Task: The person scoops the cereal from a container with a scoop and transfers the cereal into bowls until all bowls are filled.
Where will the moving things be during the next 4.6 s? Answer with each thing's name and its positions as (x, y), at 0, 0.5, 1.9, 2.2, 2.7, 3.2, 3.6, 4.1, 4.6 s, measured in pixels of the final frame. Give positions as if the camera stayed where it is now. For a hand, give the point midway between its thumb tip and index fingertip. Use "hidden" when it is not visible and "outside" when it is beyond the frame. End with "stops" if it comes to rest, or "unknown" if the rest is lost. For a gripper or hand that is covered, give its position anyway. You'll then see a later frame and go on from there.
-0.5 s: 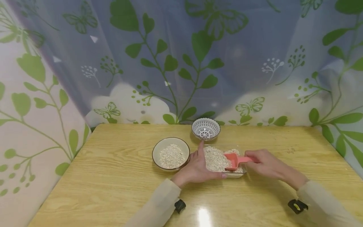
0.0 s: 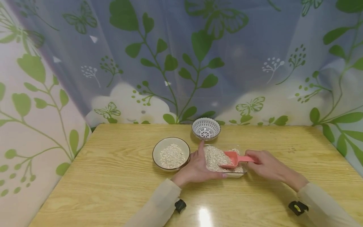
pink plastic scoop: (234, 160) (233, 159) (233, 161) (233, 158) (238, 147) (236, 146) (236, 143) (230, 141) (221, 138)
right hand: (243, 162) (241, 156) (239, 157) (241, 155) (248, 149) (248, 148) (248, 146) (243, 144) (234, 140)

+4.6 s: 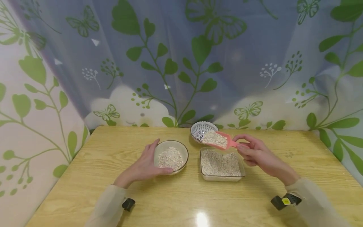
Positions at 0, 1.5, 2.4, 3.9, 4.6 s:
pink plastic scoop: (219, 141) (179, 147) (187, 149) (229, 161) (238, 158)
left hand: (167, 151) (167, 153) (167, 152) (214, 156) (210, 157)
right hand: (232, 143) (193, 150) (198, 149) (238, 155) (243, 153)

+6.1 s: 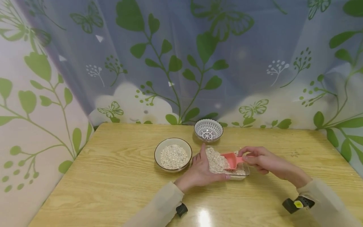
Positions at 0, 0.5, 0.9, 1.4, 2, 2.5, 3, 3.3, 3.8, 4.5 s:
pink plastic scoop: (231, 161) (228, 161) (230, 161) (232, 158) (236, 149) (237, 149) (236, 147) (234, 144) (226, 144) (207, 142)
right hand: (238, 155) (233, 157) (236, 156) (243, 156) (248, 152) (249, 151) (249, 149) (248, 146) (239, 146) (220, 142)

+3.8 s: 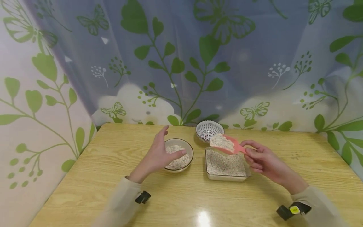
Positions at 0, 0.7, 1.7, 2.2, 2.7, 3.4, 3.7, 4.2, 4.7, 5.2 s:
pink plastic scoop: (227, 145) (209, 143) (188, 151) (181, 151) (184, 146) (184, 144) (191, 144) (220, 147) (236, 155) (237, 162)
left hand: (177, 136) (174, 150) (171, 151) (171, 151) (171, 151) (171, 151) (171, 151) (175, 151) (182, 153) (185, 155)
right hand: (240, 147) (222, 143) (196, 149) (188, 154) (197, 154) (195, 150) (199, 146) (232, 145) (248, 151) (245, 155)

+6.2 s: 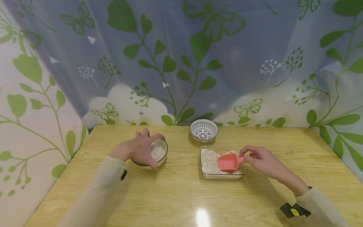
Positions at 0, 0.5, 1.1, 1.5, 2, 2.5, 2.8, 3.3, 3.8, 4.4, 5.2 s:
beige bowl with dark rim: (150, 152) (129, 144) stops
black-and-white patterned bowl: (204, 131) (204, 131) (204, 131) (204, 131) (204, 131) (204, 131) (205, 131) (197, 132) (184, 136) (180, 151) (173, 157)
left hand: (162, 151) (144, 140) (163, 128) (195, 126) (204, 125) (202, 129) (202, 129) (195, 130) (182, 135) (178, 149) (174, 151)

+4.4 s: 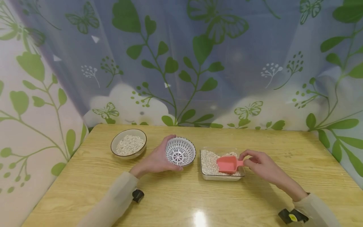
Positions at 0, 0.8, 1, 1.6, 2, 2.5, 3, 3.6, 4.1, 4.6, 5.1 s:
pink plastic scoop: (229, 165) (229, 165) (230, 164) (232, 161) (240, 157) (241, 163) (237, 165) (229, 163) (231, 163) (235, 158) (235, 154)
black-and-white patterned bowl: (180, 152) (174, 157) stops
left hand: (179, 150) (175, 152) (184, 146) (215, 159) (212, 154) stops
right hand: (237, 158) (238, 158) (238, 158) (240, 155) (244, 149) (240, 149) (244, 162) (235, 160) (241, 161) (249, 161) (251, 161)

